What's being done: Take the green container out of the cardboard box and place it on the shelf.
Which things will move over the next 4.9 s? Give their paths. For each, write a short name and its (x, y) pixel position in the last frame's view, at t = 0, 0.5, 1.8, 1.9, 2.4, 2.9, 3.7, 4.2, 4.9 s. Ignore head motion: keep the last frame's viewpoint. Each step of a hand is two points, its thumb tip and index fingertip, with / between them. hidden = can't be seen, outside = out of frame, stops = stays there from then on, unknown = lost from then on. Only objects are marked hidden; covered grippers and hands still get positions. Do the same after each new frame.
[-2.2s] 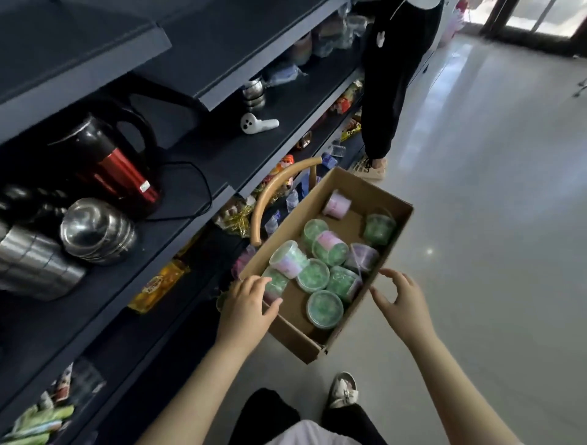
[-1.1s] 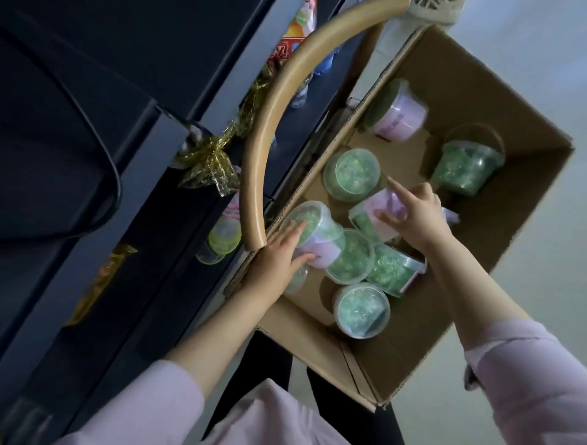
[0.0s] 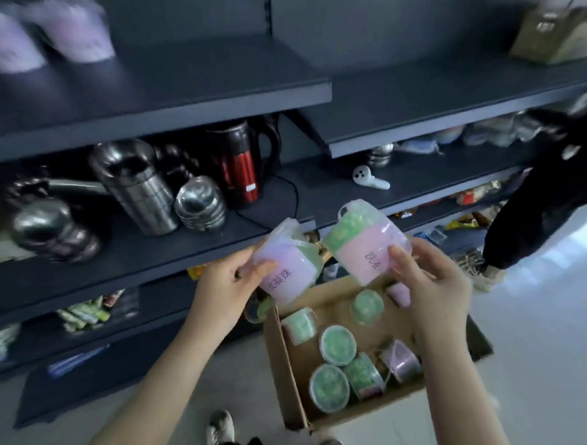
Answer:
green pod tub with pink label: (286, 263) outside (141, 20) (139, 19) stops
green pod tub with pink label: (365, 242) (144, 131) (192, 11) stops
left hand: (275, 264)/(274, 248) outside (136, 26)/(131, 5) (130, 23)/(129, 4) (128, 19)/outside (125, 29)/outside (21, 82)/(9, 26) (275, 269)/(282, 239) (306, 330)/(305, 315)
right hand: (395, 250)/(403, 241) (136, 126)/(154, 100) (186, 1)/outside (189, 1)/outside (198, 5)/outside (186, 1)/outside (170, 134)/(209, 86) (411, 359)/(435, 331) (374, 400)/(381, 390)

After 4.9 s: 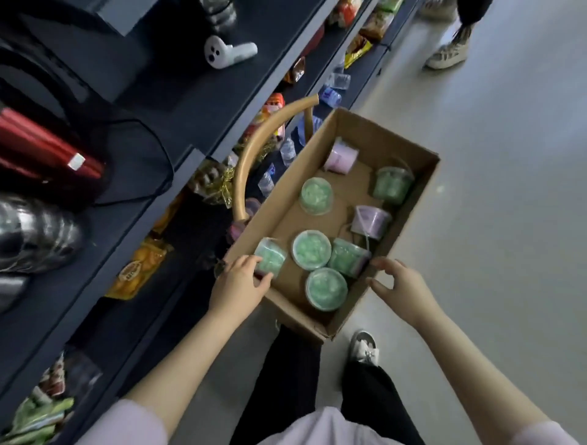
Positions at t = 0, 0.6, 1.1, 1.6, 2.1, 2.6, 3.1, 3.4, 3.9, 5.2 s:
green pod tub with pink label: (269, 257) (272, 254) (274, 252) (275, 234) outside hidden hidden hidden hidden hidden
green pod tub with pink label: (311, 250) (310, 249) (311, 250) (339, 206) (183, 181) hidden hidden outside outside outside
left hand: (270, 273)/(261, 258) (271, 250)/(263, 249) (271, 247)/(267, 246) (263, 233)/(263, 229) outside unknown
right hand: (370, 285)/(371, 271) (310, 239)/(318, 226) (314, 243)/(322, 239) (355, 199)/(357, 203) (230, 149)/(236, 146) unknown

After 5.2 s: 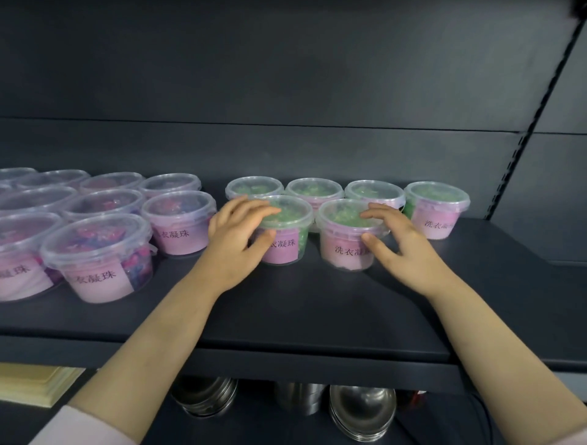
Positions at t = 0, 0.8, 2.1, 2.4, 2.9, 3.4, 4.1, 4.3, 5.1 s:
left hand: (272, 229)/(279, 210) (269, 228)/(273, 210) outside outside outside outside outside outside outside
right hand: (361, 235)/(359, 215) (359, 236)/(358, 219) outside outside outside outside outside outside outside

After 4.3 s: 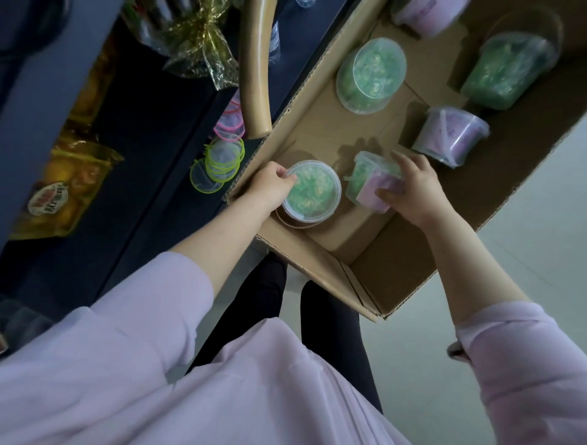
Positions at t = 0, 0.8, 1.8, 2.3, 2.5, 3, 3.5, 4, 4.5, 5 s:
green pod tub with pink label: (310, 192) (333, 162) hidden hidden hidden hidden hidden hidden hidden hidden
green pod tub with pink label: (374, 182) (461, 140) hidden hidden hidden hidden hidden hidden hidden hidden
left hand: (296, 174)/(289, 172) (307, 153)/(297, 173) unknown
right hand: (379, 191)/(390, 152) (491, 144)/(503, 124) unknown

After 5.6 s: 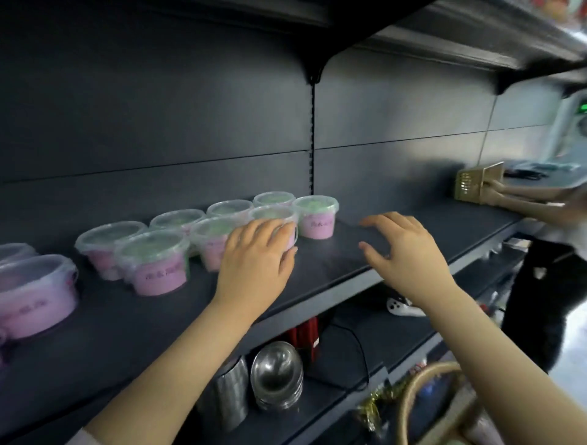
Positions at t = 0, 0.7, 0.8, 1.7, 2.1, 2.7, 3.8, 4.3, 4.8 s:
green pod tub with pink label: hidden outside outside outside outside outside (504, 405) (344, 342) (147, 317)
green pod tub with pink label: hidden outside outside outside outside outside outside (459, 336) (262, 321)
left hand: (289, 247)/(286, 226) outside outside outside outside outside (492, 388)/(477, 401) (336, 367)/(312, 356) (141, 408)/(54, 345)
right hand: (363, 245)/(363, 224) outside outside outside outside outside outside (505, 348)/(510, 342) (298, 320)/(304, 310)

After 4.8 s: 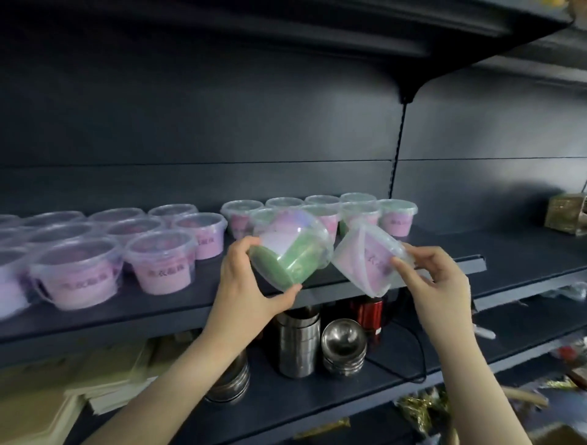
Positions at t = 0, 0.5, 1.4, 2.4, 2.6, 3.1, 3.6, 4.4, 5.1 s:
green pod tub with pink label: (290, 249) (280, 250) (284, 251) (257, 250) (258, 249) (248, 250) (248, 250) hidden hidden
green pod tub with pink label: (370, 258) (347, 241) (349, 240) (311, 241) (309, 242) (309, 243) (309, 243) hidden hidden
left hand: (298, 288)/(265, 241) (297, 278)/(283, 241) (303, 259)/(294, 229) (254, 245)/(256, 236) (252, 245)/(257, 239) (289, 224)/(289, 209) (551, 304)/(546, 273) (569, 440)/(565, 418) outside
right hand: (395, 260)/(400, 254) (357, 239)/(362, 231) (358, 241)/(360, 235) (324, 239)/(320, 228) (320, 240)/(319, 232) (358, 217)/(353, 202) outside outside outside

